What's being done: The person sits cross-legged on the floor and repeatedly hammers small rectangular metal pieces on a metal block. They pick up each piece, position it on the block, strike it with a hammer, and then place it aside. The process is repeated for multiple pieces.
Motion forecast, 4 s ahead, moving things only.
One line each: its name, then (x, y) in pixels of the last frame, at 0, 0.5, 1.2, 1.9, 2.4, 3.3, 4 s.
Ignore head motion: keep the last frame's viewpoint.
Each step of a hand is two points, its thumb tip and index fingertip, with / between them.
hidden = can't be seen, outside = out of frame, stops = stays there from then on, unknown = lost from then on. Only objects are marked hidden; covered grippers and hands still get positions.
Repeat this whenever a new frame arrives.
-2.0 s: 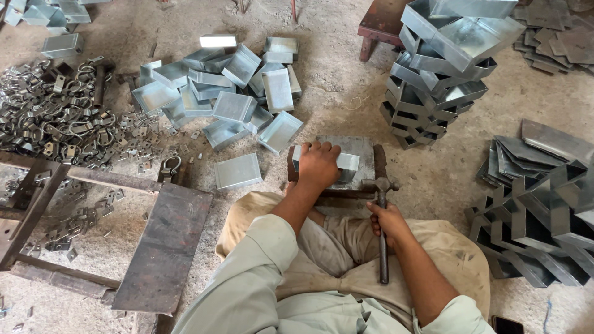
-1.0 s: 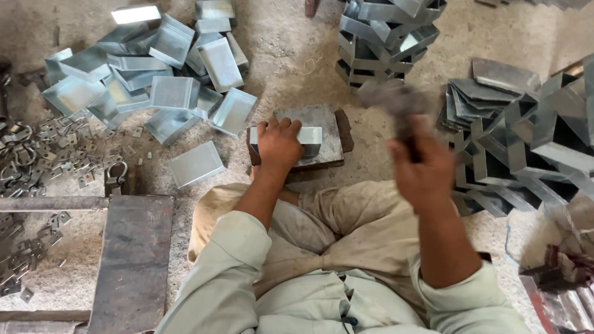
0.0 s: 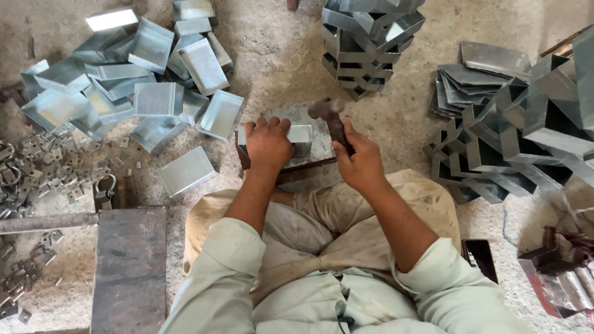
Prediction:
ball-peen hammer: (338, 133) (347, 163) (339, 144) (338, 155) (340, 162) (345, 157) (353, 160)
small sheet-metal tray: (276, 137) (277, 140) (270, 137) (262, 143) (275, 145) stops
left hand: (283, 137)/(285, 129) (284, 140)/(285, 130) (281, 143)/(276, 129) (270, 144)/(271, 134) (287, 138)/(275, 118) (279, 163)/(282, 129) (265, 153)/(249, 133)
right hand: (335, 144)/(340, 120) (340, 165)/(339, 155) (336, 150)/(340, 132) (333, 157)/(336, 139) (331, 161)/(332, 155) (336, 156)/(337, 148) (345, 155)/(346, 152)

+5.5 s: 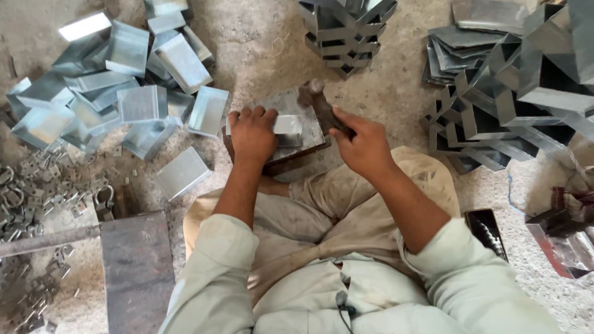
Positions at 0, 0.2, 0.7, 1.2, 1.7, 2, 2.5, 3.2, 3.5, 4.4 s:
ball-peen hammer: (330, 119) (352, 112) (332, 125) (348, 138) (330, 115) (316, 118) (351, 111) (317, 145) (316, 147) (333, 153)
small sheet-metal tray: (267, 130) (269, 130) (264, 129) (274, 129) (288, 130) (298, 127) (301, 106) (300, 100) (304, 102) (243, 125)
left hand: (267, 124)/(273, 117) (269, 126)/(274, 119) (266, 127)/(271, 117) (287, 132)/(268, 107) (295, 158)/(274, 108) (297, 158)/(278, 108) (303, 142)/(251, 92) (305, 139)/(256, 93) (306, 141)/(258, 94) (245, 166)/(231, 132)
right hand: (331, 129)/(334, 104) (340, 128)/(350, 110) (330, 132)/(334, 114) (339, 137)/(342, 127) (339, 125)/(345, 108) (329, 121)/(329, 102) (370, 124)/(382, 93) (343, 150)/(352, 134) (340, 150)/(347, 132) (332, 157)/(335, 137)

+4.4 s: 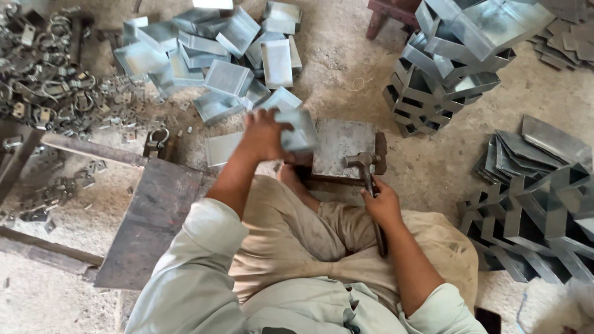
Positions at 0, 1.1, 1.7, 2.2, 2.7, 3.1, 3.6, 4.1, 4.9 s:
ball-peen hammer: (370, 186) (354, 182) (354, 182) (354, 182) (353, 182) (353, 182) (464, 164) (428, 145) (394, 151)
small sheet-metal tray: (291, 132) (229, 47) stops
small sheet-metal tray: (506, 20) (506, 20) (491, 10) (454, 3) (327, 144) (314, 126) (308, 138) stops
left hand: (290, 163)/(290, 130) (323, 128)/(317, 116) (329, 121)/(324, 111) (325, 118)/(320, 109) (313, 145)/(316, 141) (297, 122)/(301, 107) (306, 140)/(316, 131) stops
right hand: (362, 191)/(370, 175) (402, 134)/(410, 125) outside (458, 16)/outside (350, 180)/(342, 163) (347, 184)/(356, 169) (440, 165)/(468, 163) (412, 157)/(433, 145) (386, 161)/(395, 144)

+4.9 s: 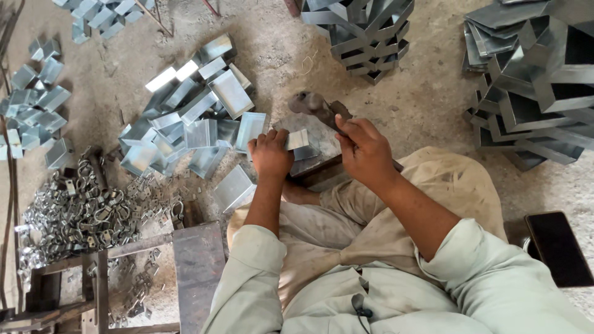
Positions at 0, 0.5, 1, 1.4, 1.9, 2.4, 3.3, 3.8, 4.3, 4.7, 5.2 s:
ball-peen hammer: (336, 125) (353, 135) (355, 134) (361, 129) (427, 186) (375, 139) (317, 140) (338, 125) (330, 133) (323, 128) (379, 144)
small sheet-metal tray: (284, 144) (292, 151) (293, 146) (290, 140) (280, 131) (279, 131) (278, 134) (292, 141) stops
left hand: (283, 151)/(285, 138) (280, 140)/(278, 127) (312, 172)/(283, 131) (313, 164)/(266, 124) (311, 152)/(255, 124) (311, 150)/(255, 126) (309, 154)/(255, 128) (305, 166)/(276, 128) (307, 164)/(276, 123) (307, 165)/(275, 123) (307, 144)/(273, 126)
right hand: (339, 137)/(335, 118) (356, 147)/(354, 129) (357, 145)/(357, 133) (353, 137)/(347, 137) (386, 170)/(384, 166) (347, 147)/(353, 136) (325, 152)/(324, 126) (331, 134)/(339, 109) (331, 142)/(330, 116) (323, 138)/(323, 111) (366, 141)/(370, 143)

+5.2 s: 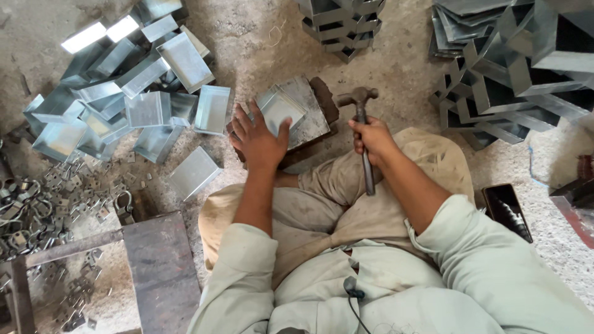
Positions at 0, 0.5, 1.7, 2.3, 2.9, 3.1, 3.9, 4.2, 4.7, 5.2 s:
ball-peen hammer: (363, 125) (370, 121) (447, 134) (326, 119) (336, 127) (334, 130) (321, 130) (378, 107) (309, 138) (317, 126)
small sheet-metal tray: (275, 117) (281, 150) (269, 126) (268, 125) (269, 129) (271, 127) (281, 131) (268, 112) (273, 107) (272, 110)
left hand: (290, 124)/(251, 103) (273, 139)/(251, 97) (268, 126)/(271, 116) (269, 124)/(271, 115) (261, 115)/(261, 102) (285, 128)/(262, 101) (296, 160)/(271, 111) (295, 139)/(234, 102) stops
right hand: (350, 122)/(354, 124) (355, 119)/(356, 115) (395, 117)/(406, 104) (329, 125)/(332, 96) (339, 140)/(340, 121) (338, 140)/(339, 120) (322, 133)/(320, 107) (387, 110)/(390, 90) (342, 139)/(342, 116) (345, 123)/(344, 119)

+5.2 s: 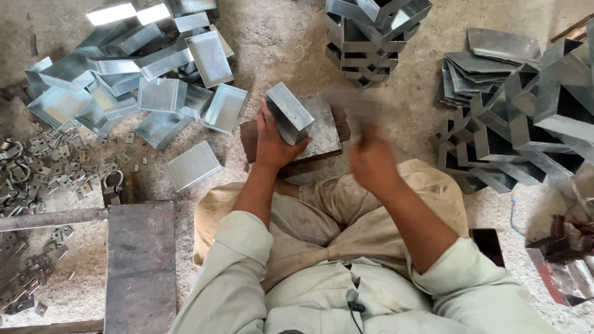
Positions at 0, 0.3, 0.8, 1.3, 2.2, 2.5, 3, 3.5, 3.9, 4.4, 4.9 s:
ball-peen hammer: (358, 128) (356, 155) (357, 121) (348, 137) (345, 160) (344, 155) (327, 148) (327, 148) (327, 148) (327, 148) (342, 144)
small sheet-metal tray: (289, 113) (291, 113) (292, 124) (292, 123) (193, 55) (144, 35) stops
small sheet-metal tray: hidden hidden hidden hidden outside outside outside outside outside (309, 125) (270, 111)
left hand: (311, 140)/(260, 98) (305, 144)/(264, 97) (300, 154)/(280, 106) (301, 153)/(280, 106) (211, 93)/(187, 45) (259, 104)/(236, 85) (283, 124)/(259, 108) (293, 112)/(275, 96) (294, 111)/(279, 97) (296, 120)/(298, 126) (250, 106)/(241, 97)
right hand: (365, 135)/(366, 131) (352, 165)/(351, 152) (363, 135)/(368, 116) (350, 143)/(347, 133) (336, 153)/(345, 129) (336, 149)/(349, 125) (349, 130)/(361, 115) outside outside (328, 155)/(317, 151) (335, 144)/(352, 118)

